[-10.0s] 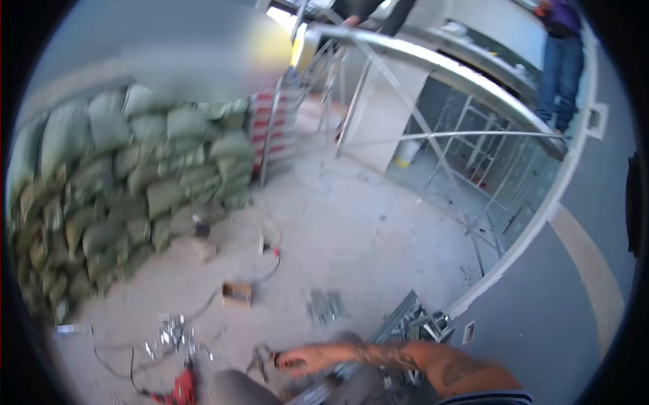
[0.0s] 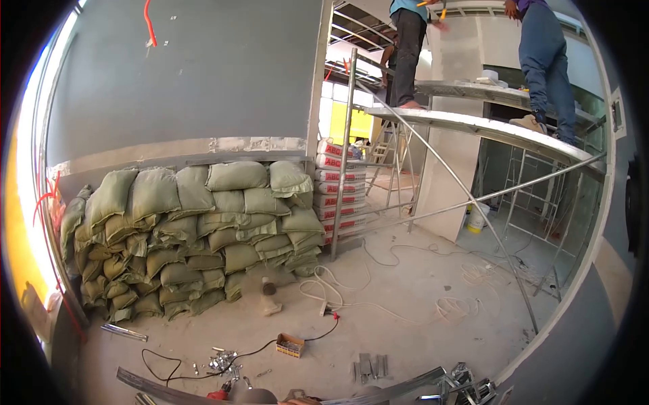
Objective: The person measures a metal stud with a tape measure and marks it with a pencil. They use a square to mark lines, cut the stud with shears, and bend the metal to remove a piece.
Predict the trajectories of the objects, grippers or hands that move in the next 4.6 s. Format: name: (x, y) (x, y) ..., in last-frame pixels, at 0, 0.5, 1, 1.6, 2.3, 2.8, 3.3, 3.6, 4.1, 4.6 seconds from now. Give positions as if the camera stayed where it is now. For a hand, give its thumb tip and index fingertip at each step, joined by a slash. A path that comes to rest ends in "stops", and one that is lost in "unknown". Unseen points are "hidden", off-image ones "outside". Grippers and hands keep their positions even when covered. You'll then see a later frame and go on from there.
long galvanized metal stud: (350, 399) outside outside outside outside outside outside outside outside outside
steel L-shaped square: hidden hidden (122, 398) outside outside stops

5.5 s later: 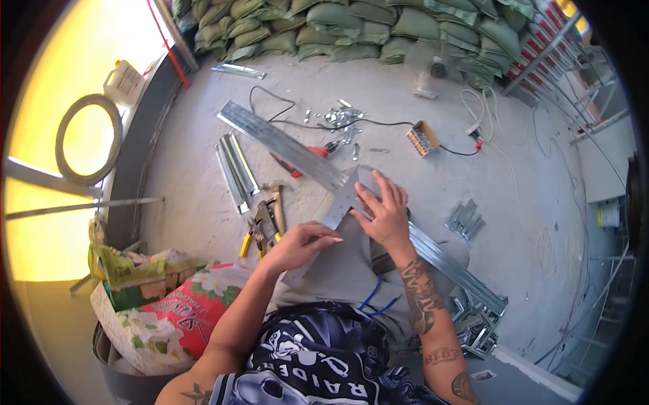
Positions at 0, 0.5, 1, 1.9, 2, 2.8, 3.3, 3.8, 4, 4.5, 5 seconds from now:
long galvanized metal stud: (369, 202) (359, 197) (340, 183) (353, 188) (354, 191) (405, 213) (495, 167) (478, 164) (470, 162) (462, 168) (454, 169)
short yellow pencil: (334, 239) hidden hidden (301, 194) (301, 194) hidden hidden hidden hidden hidden hidden
steel L-shaped square: (333, 217) (172, 198) (321, 197) hidden hidden hidden hidden hidden hidden hidden hidden
yellow-handled tin snips: (267, 221) (267, 221) (267, 221) (269, 224) (270, 226) (272, 211) (372, 216) (371, 201) (369, 201) (369, 207) (365, 209)
left hand: (330, 237)/(337, 232) (188, 200)/(187, 196) (314, 211)/(314, 206) (286, 246)/(248, 240) (286, 247)/(249, 242) (266, 213)/(272, 207) (350, 256)/(360, 216) (351, 252)/(360, 208) (348, 254)/(357, 200) (345, 261)/(358, 199) (341, 263)/(355, 199)
right hand: (354, 215)/(357, 187) (355, 211)/(368, 185) (352, 209)/(361, 184) (353, 208)/(366, 184) (353, 208)/(366, 185) (367, 197)/(387, 193) (470, 155)/(480, 161) (443, 172)/(469, 161) (433, 167)/(459, 161) (426, 172)/(457, 172) (419, 175)/(450, 174)

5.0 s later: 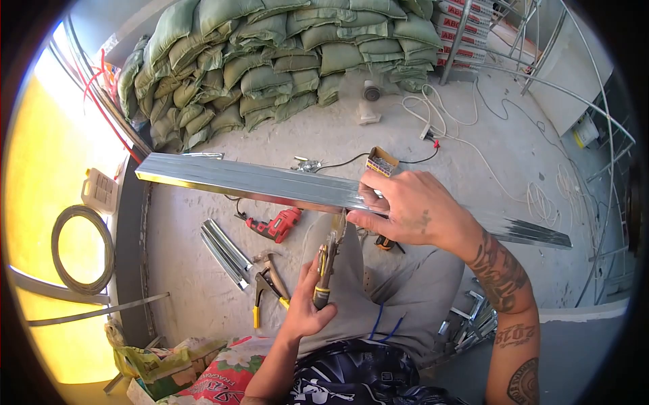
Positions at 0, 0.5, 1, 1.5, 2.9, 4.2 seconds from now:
long galvanized metal stud: (385, 199) (368, 204) (360, 205) (368, 203) (436, 275) (354, 286)
yellow-handled tin snips: (328, 260) (315, 255) (308, 255) (289, 266) (346, 270) (325, 222)
left hand: (331, 308)/(323, 252) (316, 290)/(309, 265) (314, 280)/(300, 275) (283, 292)/(263, 265) (337, 292)/(319, 207) (336, 167)/(332, 176)
right hand: (354, 220)/(386, 204) (338, 220)/(372, 209) (329, 220)/(364, 213) (340, 217)/(364, 210) (367, 294)/(380, 250) (334, 294)/(341, 282)

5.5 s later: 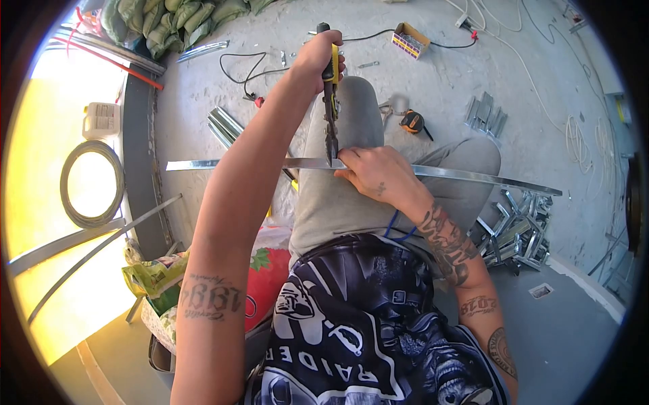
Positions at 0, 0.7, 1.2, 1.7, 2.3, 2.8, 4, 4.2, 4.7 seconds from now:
long galvanized metal stud: (367, 166) (368, 166) (371, 166) (372, 169) (384, 144) (432, 126) (470, 139) (470, 138) (484, 118)
yellow-handled tin snips: (331, 98) (332, 100) (332, 102) (332, 102) (224, 77) (266, 49) (320, 157) (341, 165) (321, 181)
left hand: (341, 40)/(340, 51) (346, 43)/(343, 51) (346, 44)/(342, 54) (348, 47)/(346, 55) (126, 83)/outside (208, 105)/(144, 29) (298, 201)/(291, 171) (315, 186)/(318, 133) (309, 224)/(318, 182)
right hand: (340, 176)/(351, 164) (339, 174)/(351, 163) (339, 174)/(350, 162) (341, 175)/(351, 162) (365, 151)/(374, 129) (395, 123)/(422, 104) (438, 151)/(460, 117) (435, 148)/(459, 113) (449, 133)/(461, 71)

